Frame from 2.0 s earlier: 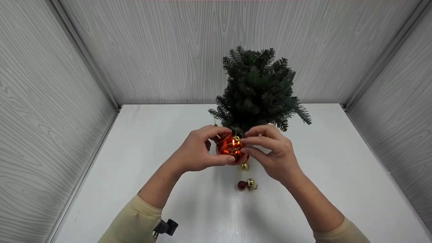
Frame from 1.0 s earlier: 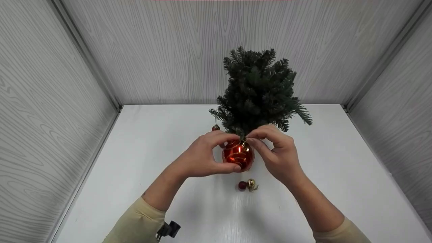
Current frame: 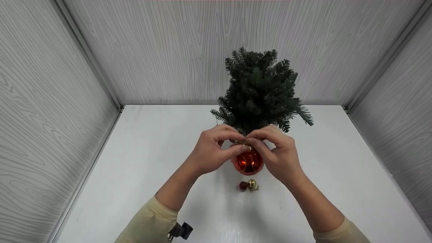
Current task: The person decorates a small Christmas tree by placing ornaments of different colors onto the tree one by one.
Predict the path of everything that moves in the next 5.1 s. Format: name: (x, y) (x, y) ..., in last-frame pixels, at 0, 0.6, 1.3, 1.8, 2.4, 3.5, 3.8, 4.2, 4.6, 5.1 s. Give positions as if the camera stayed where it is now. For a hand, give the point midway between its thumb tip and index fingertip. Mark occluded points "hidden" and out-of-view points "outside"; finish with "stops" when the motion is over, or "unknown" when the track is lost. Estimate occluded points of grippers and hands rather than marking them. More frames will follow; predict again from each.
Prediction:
large shiny red ornament with gold swirls: (248, 161) (249, 159) (248, 152) (251, 142) (252, 133) (250, 128) (250, 128) (250, 132) (251, 133) (252, 136)
left hand: (244, 142) (245, 139) (244, 128) (246, 116) (245, 104) (243, 99) (244, 100) (244, 105) (245, 107) (246, 109)
right hand: (245, 137) (248, 137) (251, 131) (254, 119) (253, 106) (253, 100) (253, 101) (252, 105) (253, 108) (254, 111)

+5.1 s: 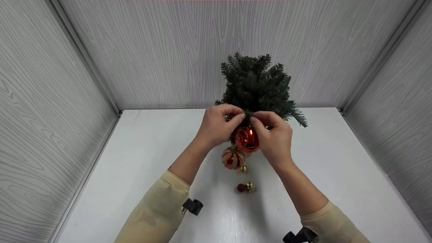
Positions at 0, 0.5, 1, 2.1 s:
left hand: (242, 112) (241, 111) (236, 111) (206, 155)
right hand: (249, 114) (251, 113) (269, 112) (294, 117)

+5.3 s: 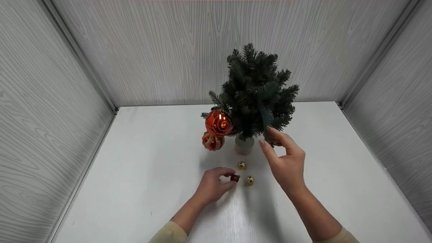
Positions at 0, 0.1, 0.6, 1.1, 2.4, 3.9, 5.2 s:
small dark red ball ornament: (234, 178) (234, 178) (233, 170) (232, 164) (232, 165) (241, 175) (243, 169)
left hand: (233, 175) (233, 174) (232, 167) (231, 161) (230, 163) (244, 161) (242, 152)
right hand: (260, 132) (261, 132) (263, 135) (253, 152) (250, 160) (245, 159) (249, 152)

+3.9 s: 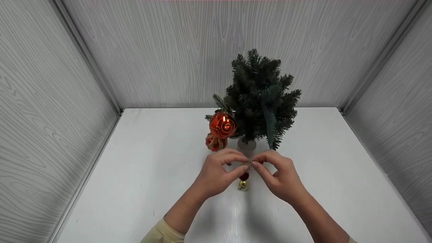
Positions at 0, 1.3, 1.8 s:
small dark red ball ornament: (244, 175) (246, 170) (249, 147)
left hand: (246, 162) (245, 153) (244, 133)
right hand: (248, 161) (252, 153) (256, 135)

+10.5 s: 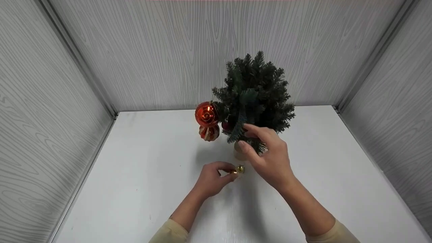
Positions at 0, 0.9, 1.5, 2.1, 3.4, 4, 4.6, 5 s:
small gold ball ornament: hidden (236, 163) (240, 161) (241, 162) (249, 176) (252, 168) (250, 173) (252, 168)

